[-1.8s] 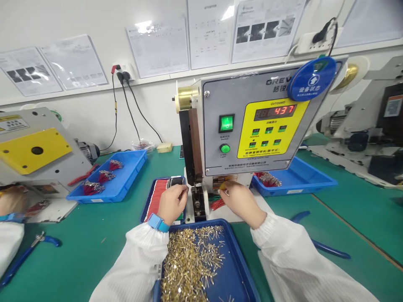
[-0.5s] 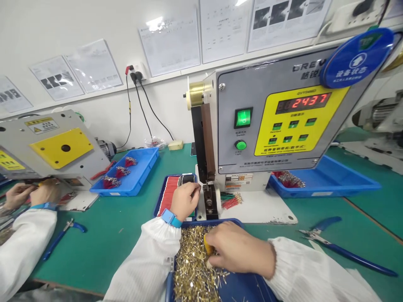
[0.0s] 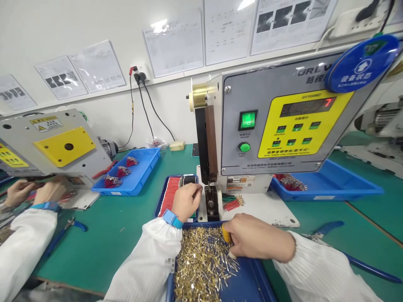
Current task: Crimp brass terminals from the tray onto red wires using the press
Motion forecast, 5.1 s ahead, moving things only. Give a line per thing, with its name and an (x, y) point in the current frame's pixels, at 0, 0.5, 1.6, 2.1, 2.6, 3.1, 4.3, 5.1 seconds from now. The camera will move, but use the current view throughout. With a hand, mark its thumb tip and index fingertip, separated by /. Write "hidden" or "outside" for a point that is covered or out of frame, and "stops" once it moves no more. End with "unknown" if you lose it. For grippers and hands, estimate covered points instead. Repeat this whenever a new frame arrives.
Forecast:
brass terminal: hidden hidden hidden hidden hidden hidden (217, 207) (216, 187)
short red wire: hidden hidden hidden hidden (193, 194) (193, 194) (193, 195) (203, 184)
left hand: (200, 189)/(203, 189) (200, 190)/(203, 190) (170, 187)/(172, 189) (172, 184)/(175, 184) (187, 195)/(191, 198) (187, 192)/(190, 195) (186, 188)/(190, 191) (197, 185)/(202, 184)
right hand: (235, 249)/(233, 244) (224, 249)/(229, 246) (207, 231)/(226, 234) (207, 227)/(229, 233) (207, 226)/(228, 233) (208, 226)/(228, 233) (218, 207)/(215, 204) (219, 189)/(220, 187)

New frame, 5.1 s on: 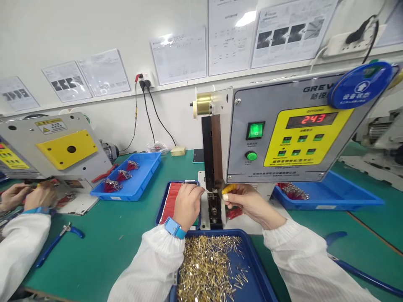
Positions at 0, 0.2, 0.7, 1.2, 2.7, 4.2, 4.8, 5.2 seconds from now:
brass terminal: (220, 194) (215, 193) (214, 193) (213, 192) (214, 192) (214, 192) (215, 192) (244, 191)
short red wire: (207, 191) (207, 192) (208, 193) (208, 193) (208, 193) (207, 192) (208, 192) (237, 191)
right hand: (223, 196)/(224, 194) (221, 198)/(221, 195) (217, 193)/(218, 198) (216, 192)/(219, 197) (216, 191)/(220, 197) (217, 193)/(220, 199) (217, 192)/(220, 199) (251, 190)/(247, 193)

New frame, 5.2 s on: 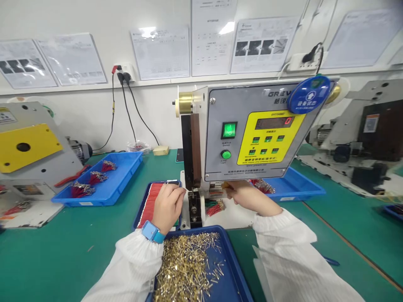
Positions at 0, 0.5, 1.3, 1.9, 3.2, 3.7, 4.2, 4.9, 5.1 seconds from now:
brass terminal: hidden hidden hidden hidden (199, 218) (195, 194) stops
short red wire: hidden hidden hidden hidden (176, 202) (177, 202) (173, 190) (183, 190) (187, 192)
left hand: (183, 192)/(186, 192) (183, 193)/(186, 192) (184, 193)/(186, 193) (184, 193)/(187, 193) (169, 197)/(172, 202) (170, 201)/(172, 205) (169, 191)/(171, 195) (176, 190)/(180, 193) (181, 192)/(185, 192)
right hand: (228, 188)/(225, 191) (226, 194)/(224, 196) (215, 203)/(215, 203) (201, 249)/(200, 250) (199, 220)/(199, 218) (196, 197)/(200, 198) (195, 192)/(199, 196) stops

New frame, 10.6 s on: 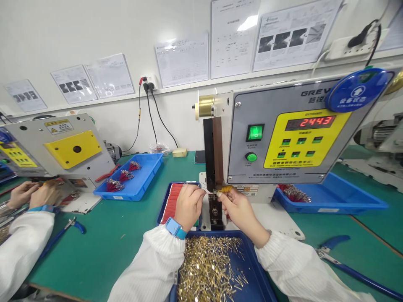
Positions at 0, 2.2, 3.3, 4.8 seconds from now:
left hand: (203, 193)/(206, 193) outside/(180, 301) unknown
right hand: (218, 193)/(221, 197) (231, 254)/(232, 252) outside (235, 283)/(229, 279)

